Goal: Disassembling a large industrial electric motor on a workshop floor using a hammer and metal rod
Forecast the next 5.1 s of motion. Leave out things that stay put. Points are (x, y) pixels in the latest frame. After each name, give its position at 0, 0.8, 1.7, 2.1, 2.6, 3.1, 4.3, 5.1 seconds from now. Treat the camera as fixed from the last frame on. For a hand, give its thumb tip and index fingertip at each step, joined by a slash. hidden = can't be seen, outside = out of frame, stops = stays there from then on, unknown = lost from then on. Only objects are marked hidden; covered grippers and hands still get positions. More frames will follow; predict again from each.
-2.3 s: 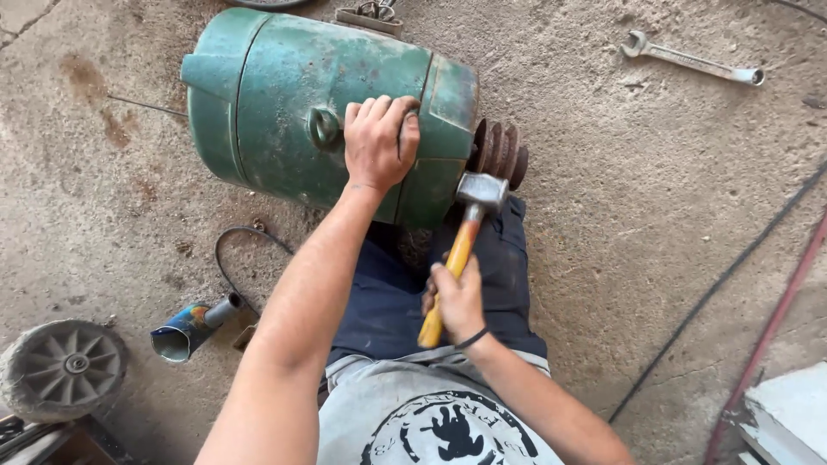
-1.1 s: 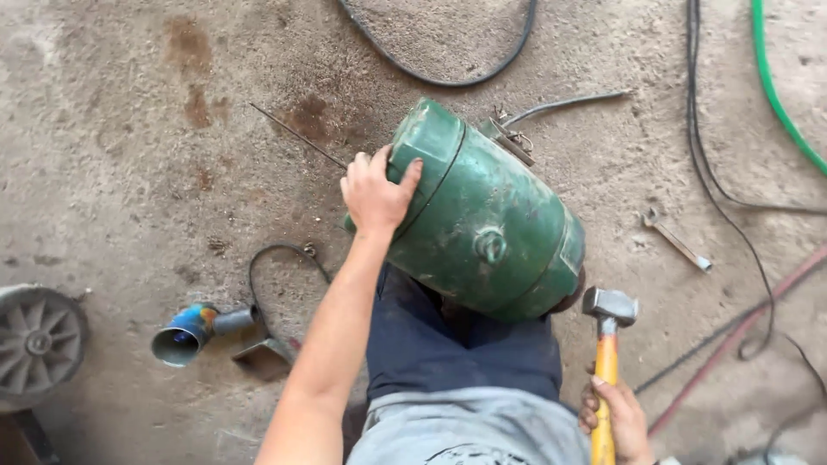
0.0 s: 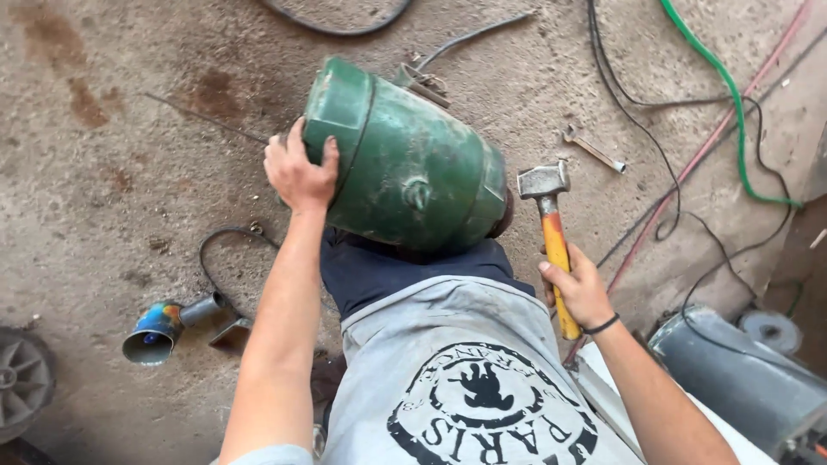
small sledgehammer with yellow handle: (553, 232) (498, 170) (246, 77) (156, 20) (223, 4) (292, 95) (300, 69) (245, 91)
left hand: (337, 139)/(304, 120) (292, 148)/(295, 152) (303, 158)/(299, 155) stops
right hand: (544, 265)/(544, 254) (510, 201)/(527, 186) (254, 80)/(293, 68) (162, 27)/outside (222, 16)/outside (300, 94)/(329, 70) (312, 64)/(321, 36) (243, 78)/(270, 56)

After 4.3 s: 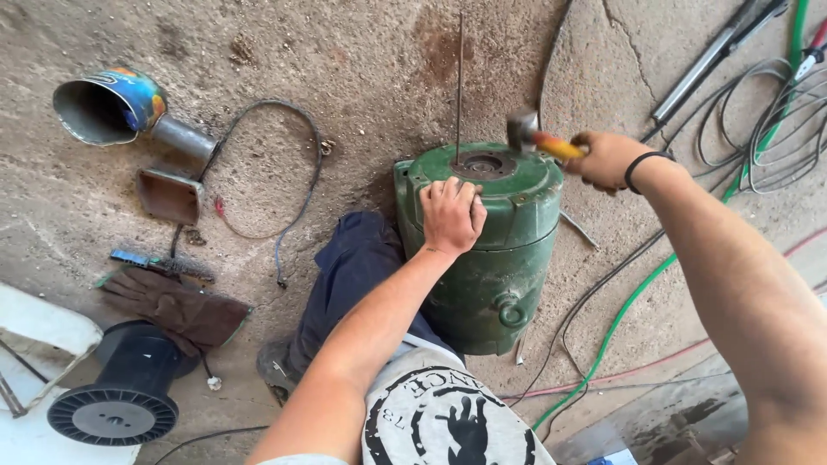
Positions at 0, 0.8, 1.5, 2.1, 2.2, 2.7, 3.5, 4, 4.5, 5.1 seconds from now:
small sledgehammer with yellow handle: (545, 142) (522, 119) (573, 25) (610, 183) (655, 277) (551, 435) (466, 395) (481, 431) (462, 390) (443, 396)
left hand: (479, 198)/(478, 192) (480, 200)/(479, 195) (484, 192)/(483, 187) (485, 196)/(483, 194) (487, 196)/(487, 188) (487, 191)/(480, 178) (528, 217)/(505, 172) (540, 228)/(514, 190) (555, 225)/(531, 183) (577, 211)/(566, 187)
right hand: (571, 163)/(582, 146) (550, 126)/(566, 129) (582, 82)/(603, 94) (623, 262)/(601, 266) (632, 348)/(610, 334) (544, 444)/(528, 438) (460, 399)/(451, 400) (485, 426)/(475, 420) (459, 392)/(447, 392) (435, 403)/(429, 401)

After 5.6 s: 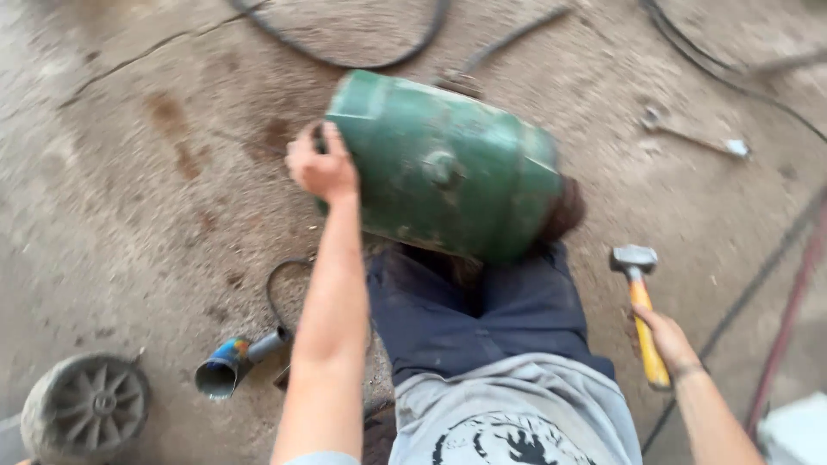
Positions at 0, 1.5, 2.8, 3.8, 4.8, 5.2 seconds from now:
small sledgehammer with yellow handle: (641, 300) (623, 145) (565, 280) (612, 282) hidden hidden
left hand: (331, 123)/(319, 124) (433, 133)/(436, 126) (432, 142)/(435, 133) (432, 142)/(434, 133) (360, 119)/(348, 109) (360, 100)/(326, 91)
right hand: (636, 307)/(629, 318) (617, 167)/(621, 162) (566, 273)/(562, 267) (607, 269)/(602, 275) (428, 115)/(436, 80) (417, 110)/(427, 73)

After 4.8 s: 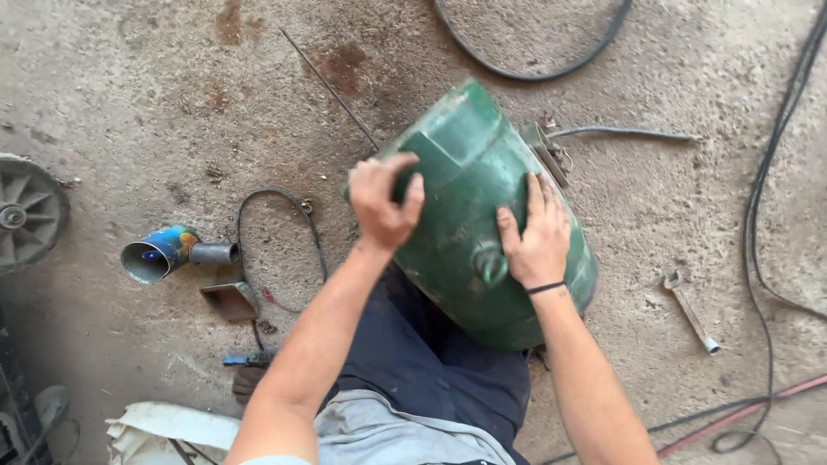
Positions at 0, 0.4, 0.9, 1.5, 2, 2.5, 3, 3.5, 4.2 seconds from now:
small sledgehammer with yellow handle: hidden hidden hidden hidden hidden hidden hidden (566, 431) (527, 381)
left hand: (426, 181)/(421, 161) (440, 155)/(410, 104) (410, 129)/(398, 120) (353, 116)/(369, 138) (367, 101)/(373, 127) (382, 104)/(387, 128) (388, 112)/(381, 123) (404, 215)/(393, 204) (520, 316)/(526, 309)
right hand: (495, 213)/(528, 174) (489, 200)/(524, 158) (495, 209)/(531, 173) (490, 207)/(532, 176) (479, 195)/(522, 166) (488, 191)/(528, 150) (492, 206)/(529, 170) (506, 430)/(529, 408) (540, 378)/(541, 370)

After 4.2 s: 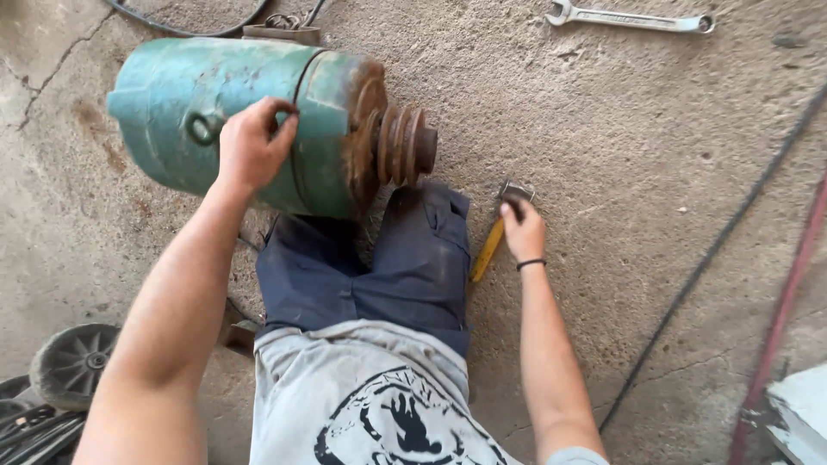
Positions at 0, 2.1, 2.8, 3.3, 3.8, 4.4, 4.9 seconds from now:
small sledgehammer with yellow handle: (501, 222) (474, 214) stops
left hand: (294, 122)/(293, 112) (314, 85)/(313, 74) (264, 71)/(254, 72) (263, 70)/(250, 67) (270, 69)/(258, 65) (302, 78)/(277, 62) (290, 66)/(273, 58)
right hand: (503, 207)/(508, 202) (639, 174)/(640, 199) (365, 216)/(358, 224) (370, 190)/(350, 181) (375, 192)/(354, 184) (389, 211)/(366, 208) (341, 207)/(320, 208)

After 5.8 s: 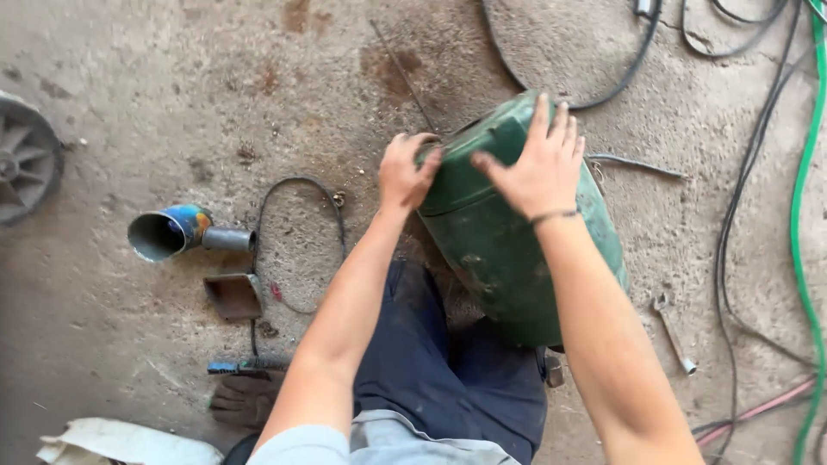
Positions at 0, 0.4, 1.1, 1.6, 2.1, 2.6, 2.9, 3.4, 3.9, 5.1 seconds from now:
left hand: (439, 154)/(435, 137) (434, 146)/(434, 148) (453, 144)/(435, 152) (440, 142)/(431, 138) (449, 117)/(445, 115) (443, 112)/(442, 107) (448, 110)/(449, 109) (454, 66)/(445, 66) (545, 117)/(551, 90) (524, 22)/(495, 12)
right hand: (466, 160)/(543, 96) (470, 124)/(512, 92) (492, 117)/(504, 96) (496, 127)/(517, 93) (498, 113)/(531, 81) (500, 97)/(528, 69) (548, 82)/(545, 62) (650, 310)/(665, 289) (598, 256)/(632, 256) (617, 240)/(637, 230)

